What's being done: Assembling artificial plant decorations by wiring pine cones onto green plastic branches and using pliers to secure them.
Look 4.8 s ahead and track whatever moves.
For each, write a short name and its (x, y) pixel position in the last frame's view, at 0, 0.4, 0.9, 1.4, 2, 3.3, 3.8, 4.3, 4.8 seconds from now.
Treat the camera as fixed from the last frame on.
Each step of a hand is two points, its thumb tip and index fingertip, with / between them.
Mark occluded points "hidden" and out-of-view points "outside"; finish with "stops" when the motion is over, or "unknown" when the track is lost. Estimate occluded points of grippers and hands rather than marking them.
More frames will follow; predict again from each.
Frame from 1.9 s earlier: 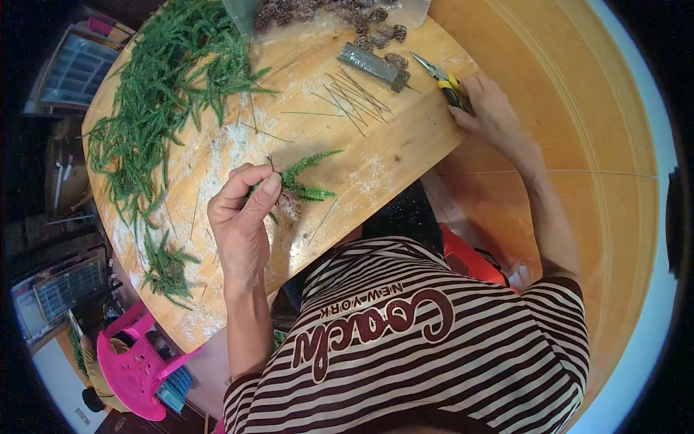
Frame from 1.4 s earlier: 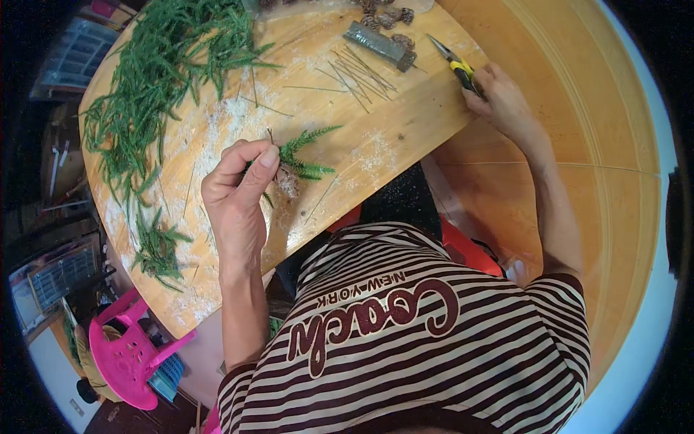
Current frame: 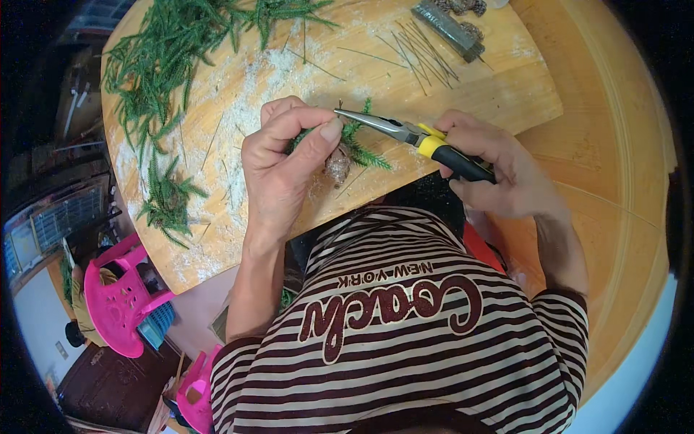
yellow and black needle-nose pliers: (423, 139) (413, 132) (417, 131) (415, 139) (428, 140) (446, 138) (445, 151) (434, 156) (438, 156)
left hand: (338, 132)/(337, 123) (329, 121)/(334, 114) (324, 122)/(330, 114) (327, 127)/(330, 120) (334, 135)/(330, 123) (341, 141)/(334, 129) (341, 150)/(332, 136) (344, 157)/(332, 144) (344, 157)/(334, 143)
right hand: (465, 189)/(451, 175) (460, 162)/(447, 146) (462, 180)/(447, 159) (461, 180)/(442, 157) (469, 193)/(453, 169) (497, 201)/(468, 169) (494, 214)/(459, 181) (489, 215)/(456, 184) (476, 195)/(463, 178)

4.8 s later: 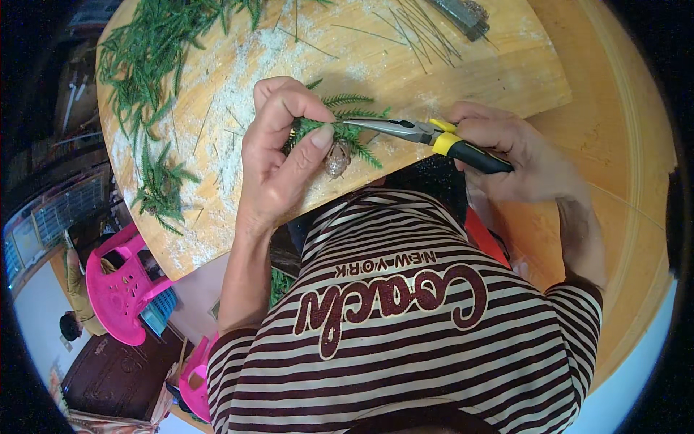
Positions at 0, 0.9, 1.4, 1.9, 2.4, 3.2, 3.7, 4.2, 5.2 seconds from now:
yellow and black needle-nose pliers: (438, 137) (442, 105) (428, 122) (426, 146) (374, 140) (523, 42) stops
green sprig with wired pine cone: (342, 135) (127, 197) (155, 183) (143, 205) (207, 314) hidden hidden hidden hidden
small bunch of green sprigs with pine cones: (161, 188) (161, 188) (161, 188) (138, 220) (207, 319) hidden hidden hidden hidden
left hand: (334, 137)/(323, 122) (121, 206)/(105, 216) (168, 179)/(134, 183) (157, 208)/(138, 209) (216, 310)/(207, 311) (178, 273)/(171, 271) (168, 176)/(159, 164) (363, 160)/(367, 138) (302, 91)/(302, 85)
right hand: (479, 181)/(465, 162) (474, 170)/(453, 137) (459, 184)/(443, 155) (456, 207)/(440, 178) (417, 191)/(392, 164) (522, 61)/(536, 56) (470, 26)/(471, 14) outside outside

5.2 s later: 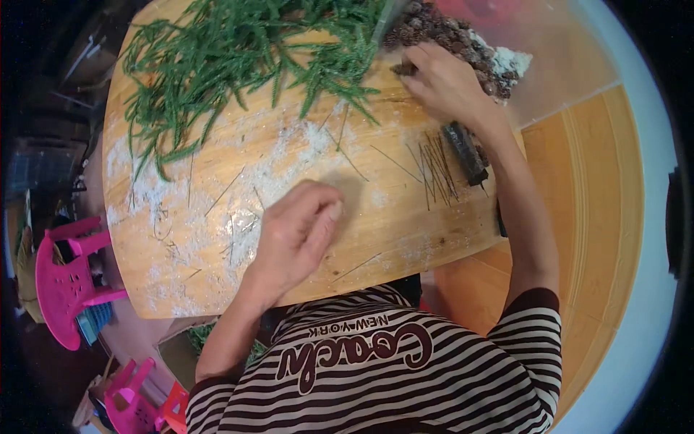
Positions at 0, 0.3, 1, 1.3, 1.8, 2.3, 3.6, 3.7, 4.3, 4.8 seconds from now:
small brown pine cone: (407, 68) (341, 180) (285, 216) (284, 219) (277, 215) (302, 199) (387, 200) (388, 205) (374, 219) (378, 229)
curled green plastic sprig: hidden hidden hidden hidden (259, 131) (264, 152) stops
left hand: (343, 213)/(342, 204) (326, 179)/(332, 184) (283, 228)/(291, 202) (282, 233)/(289, 210) (270, 226)/(279, 201) (297, 207)/(303, 188) (382, 211)/(385, 195) (385, 217)/(386, 198) (370, 234)/(368, 210) (372, 241)/(375, 213)
right hand: (412, 78)/(414, 60) (358, 194)/(341, 168) (220, 35)/(210, 30) (242, 28)/(236, 27) (289, 139)/(283, 131) (450, 164)/(447, 160) (425, 231)/(430, 227) (412, 245)/(417, 242) (404, 244)/(406, 243) (408, 241)/(410, 240)

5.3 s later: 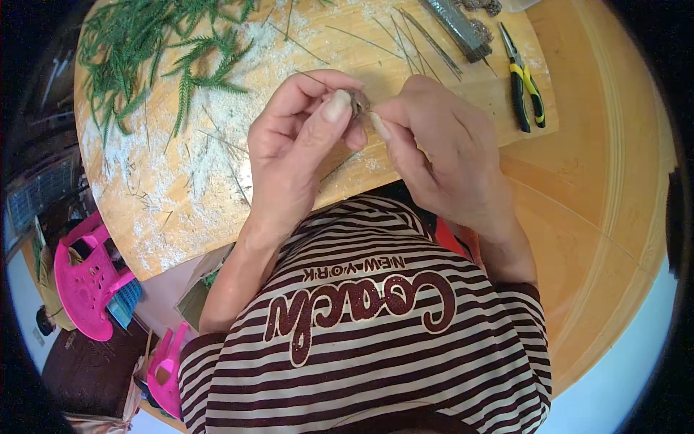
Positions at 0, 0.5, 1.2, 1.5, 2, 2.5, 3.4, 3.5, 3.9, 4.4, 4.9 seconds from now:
small brown pine cone: (352, 105) (352, 115) (383, 148) (381, 163) (389, 170) (380, 170) (351, 177) (346, 176) (351, 175) (346, 185) (352, 180)
thin piece of wire: (358, 105) (355, 114) (385, 133) (383, 152) (399, 177) (388, 159) (361, 194) (358, 196) (366, 195) (370, 192) (374, 189)
left hand: (345, 105)/(356, 79) (329, 100)/(359, 94) (398, 162)/(394, 138) (395, 181)/(390, 158) (400, 193)/(400, 171) (390, 189)/(386, 154) (360, 194)/(354, 159) (356, 199)/(349, 162) (362, 199)/(356, 156) (368, 207)/(362, 161) (365, 190)/(361, 161)
right hand: (388, 122)/(386, 117) (388, 128)/(388, 123) (432, 170)/(441, 163) (425, 149)/(426, 142) (400, 133)/(406, 146) (395, 125)/(408, 140) (359, 129)/(368, 139) (359, 129)/(369, 142) (354, 139)/(367, 153) (357, 135)/(379, 154) (366, 135)/(388, 157)

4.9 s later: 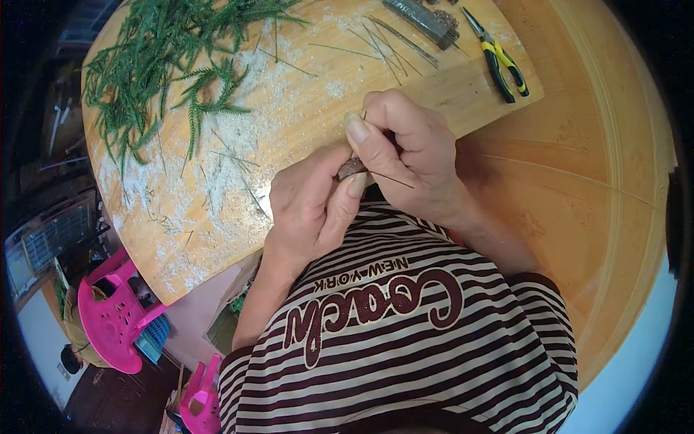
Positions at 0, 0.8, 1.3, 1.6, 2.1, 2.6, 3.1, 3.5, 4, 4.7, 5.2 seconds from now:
small brown pine cone: (351, 169) (347, 174) (336, 172) (330, 170) (341, 165) (335, 166) (340, 165) (336, 129) (332, 147) (323, 155) (351, 174)
thin piece of wire: (371, 173) (350, 151) (343, 148) (338, 156) hidden hidden hidden hidden (350, 142) (338, 149) (360, 151)
left hand: (365, 177)/(355, 151) (339, 175)/(359, 159) (333, 179)/(357, 154) (317, 172)/(350, 155) (332, 168)/(362, 156) (330, 174)/(355, 158) (345, 177)/(347, 153) (328, 138)/(328, 112) (330, 155)/(327, 129) (327, 168)/(329, 140) (354, 184)/(355, 157)
right hand: (353, 124)/(376, 140) (358, 145)/(372, 153) (343, 159)/(347, 154) (341, 162)/(330, 151) (363, 161)/(342, 157) (358, 154)/(344, 143) (365, 168)/(369, 158) (345, 117)/(370, 133) (334, 121)/(376, 135) (357, 148)/(327, 130) (363, 164)/(351, 153)

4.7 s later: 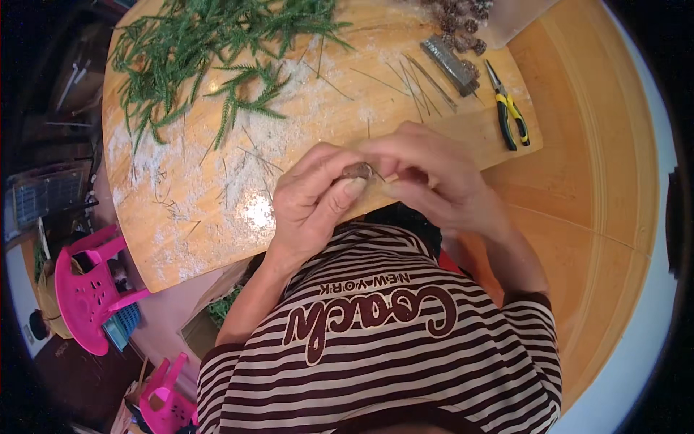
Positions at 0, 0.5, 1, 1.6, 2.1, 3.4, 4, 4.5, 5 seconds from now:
small brown pine cone: (357, 173) (377, 193) (370, 165) (349, 139) (355, 147) (414, 148) (396, 147) (381, 140) (343, 69)
thin piece of wire: (373, 169) (390, 174) (382, 146) (360, 135) (343, 126) (408, 139) (391, 138) (376, 129) (343, 55)
branching green plastic sprig: hidden hidden hidden hidden hidden (201, 81) (202, 108) (190, 97) (240, 88)
left hand: (359, 184)/(363, 160) (377, 202)/(382, 179) (365, 174)/(385, 153) (342, 131)/(345, 120) (326, 125)/(324, 135) (181, 67)/(172, 82) (182, 99)/(172, 103) (154, 89)/(152, 88) (192, 81)/(185, 76)
right hand: (391, 172)/(371, 152) (393, 186)/(386, 175) (383, 160)/(365, 154) (355, 144)/(352, 141) (351, 156)/(343, 137) (416, 159)/(406, 142) (400, 157)/(389, 139) (384, 149)/(368, 125) (354, 61)/(332, 48)

